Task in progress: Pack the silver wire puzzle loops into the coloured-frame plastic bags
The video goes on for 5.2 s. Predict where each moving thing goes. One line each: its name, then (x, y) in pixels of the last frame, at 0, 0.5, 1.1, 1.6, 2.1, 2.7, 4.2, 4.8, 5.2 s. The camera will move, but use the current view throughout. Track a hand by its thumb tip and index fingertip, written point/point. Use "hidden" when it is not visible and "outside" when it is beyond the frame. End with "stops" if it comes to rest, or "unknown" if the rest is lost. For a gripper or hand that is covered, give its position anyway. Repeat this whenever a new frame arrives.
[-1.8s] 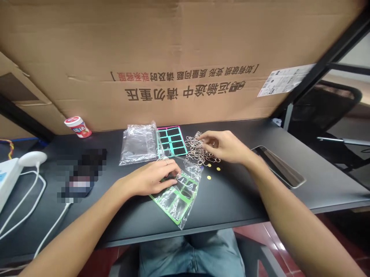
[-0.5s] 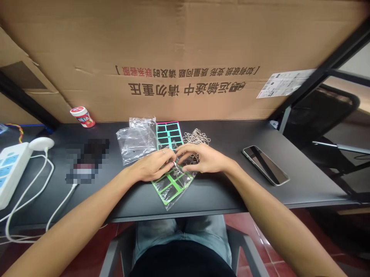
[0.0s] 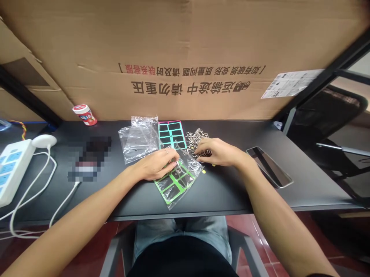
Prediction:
silver wire puzzle loop: hidden (195, 155) (199, 142) (183, 160) hidden hidden hidden hidden hidden
silver wire puzzle loop: hidden hidden hidden hidden hidden hidden hidden (187, 152) (191, 139)
right hand: (199, 159)/(197, 157) (200, 158)/(196, 156) (200, 147)/(199, 144) (187, 164)/(182, 157) (199, 161)/(195, 159) (201, 153)/(199, 152) (195, 158)/(193, 157) (190, 157)/(191, 160) (193, 143)/(193, 143)

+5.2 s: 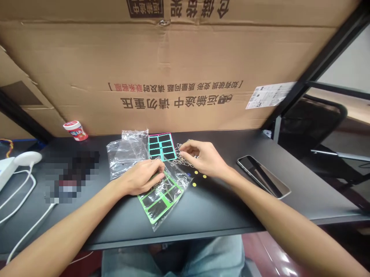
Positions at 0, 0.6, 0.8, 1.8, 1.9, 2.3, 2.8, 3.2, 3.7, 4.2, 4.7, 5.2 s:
clear plastic bag with green frame: (163, 196) (154, 198) (157, 199) (163, 199) (164, 200) (162, 201) stops
silver wire puzzle loop: hidden hidden hidden hidden hidden hidden (186, 165) (179, 162) hidden hidden hidden hidden
silver wire puzzle loop: hidden hidden hidden hidden hidden hidden hidden hidden hidden hidden (182, 165) (185, 151)
left hand: (162, 175)/(161, 175) (153, 173)/(153, 174) (154, 174)/(154, 175) (159, 176)/(161, 177) (159, 176)/(161, 177) (160, 177)/(161, 177) stops
right hand: (181, 155)/(181, 155) (184, 185)/(182, 181) (186, 181)/(185, 181) (181, 167)/(176, 167) (185, 169)/(181, 166) (191, 167)/(187, 172) (196, 165)/(188, 170) (185, 164)/(179, 163) (189, 167)/(185, 163) (188, 166)/(187, 167) (186, 168)/(185, 170) (188, 154)/(184, 155)

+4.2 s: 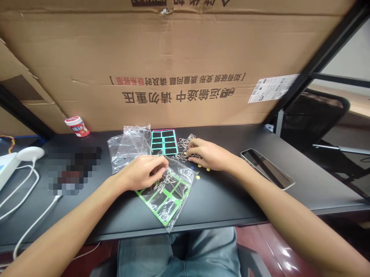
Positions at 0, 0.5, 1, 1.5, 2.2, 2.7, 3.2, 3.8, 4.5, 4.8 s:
silver wire puzzle loop: hidden (184, 158) (188, 143) hidden hidden hidden hidden hidden hidden hidden
right hand: (190, 159)/(189, 160) (188, 160)/(187, 163) (190, 146)/(187, 147) (192, 157)/(187, 153) (191, 161)/(187, 162) (194, 161)/(186, 162) (194, 153)/(187, 152) (195, 142)/(190, 137) (207, 169)/(204, 160) (204, 159)/(203, 159)

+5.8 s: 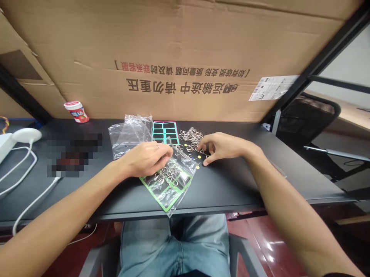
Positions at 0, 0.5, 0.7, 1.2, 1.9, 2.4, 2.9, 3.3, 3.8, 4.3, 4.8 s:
silver wire puzzle loop: hidden hidden (214, 164) (214, 164) (202, 155) (177, 153) hidden hidden hidden hidden hidden
silver wire puzzle loop: hidden hidden hidden hidden hidden hidden hidden hidden hidden (201, 142) (180, 148)
right hand: (205, 165)/(201, 154) (204, 151)/(197, 151) (202, 159)/(197, 154) (201, 159)/(202, 152) (212, 159)/(202, 157) (181, 160)/(176, 154) (198, 151)/(196, 147) (203, 142)/(199, 144) (195, 141)/(193, 137) (207, 145)/(203, 148) (187, 150)/(185, 149)

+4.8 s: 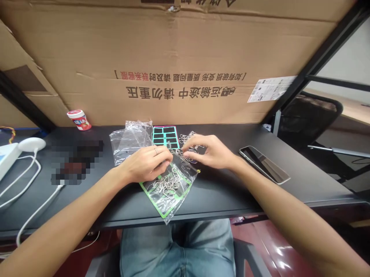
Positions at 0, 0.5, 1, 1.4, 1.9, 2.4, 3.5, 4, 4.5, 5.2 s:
right hand: (187, 155)/(185, 154) (205, 149)/(202, 152) (202, 147)/(201, 150) (200, 136)/(199, 139) (200, 145)/(198, 139) (206, 147)/(204, 150) (206, 146)/(203, 148) (207, 141)/(201, 141) (203, 136)/(201, 138) (206, 142)/(205, 139)

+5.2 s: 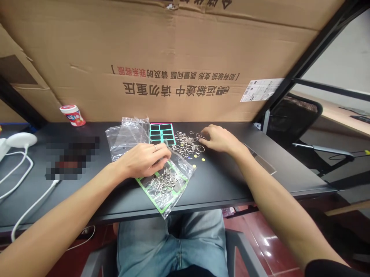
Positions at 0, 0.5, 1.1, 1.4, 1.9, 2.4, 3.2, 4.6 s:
silver wire puzzle loop: hidden hidden hidden hidden (200, 144) (200, 147) (187, 143) hidden
right hand: (201, 139)/(200, 135) (207, 141)/(204, 143) (211, 138)/(204, 130) (206, 142)/(199, 143) (204, 147)/(201, 147) (201, 152)/(202, 148) (187, 145)/(189, 144) (201, 142)/(200, 139)

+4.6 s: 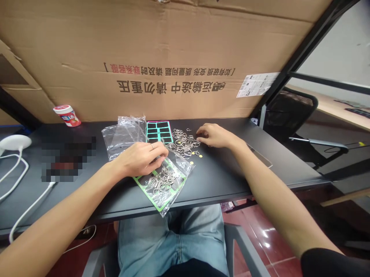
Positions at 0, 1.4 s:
silver wire puzzle loop: (197, 138) (211, 149)
right hand: (199, 140)/(197, 137) (214, 155)/(214, 150)

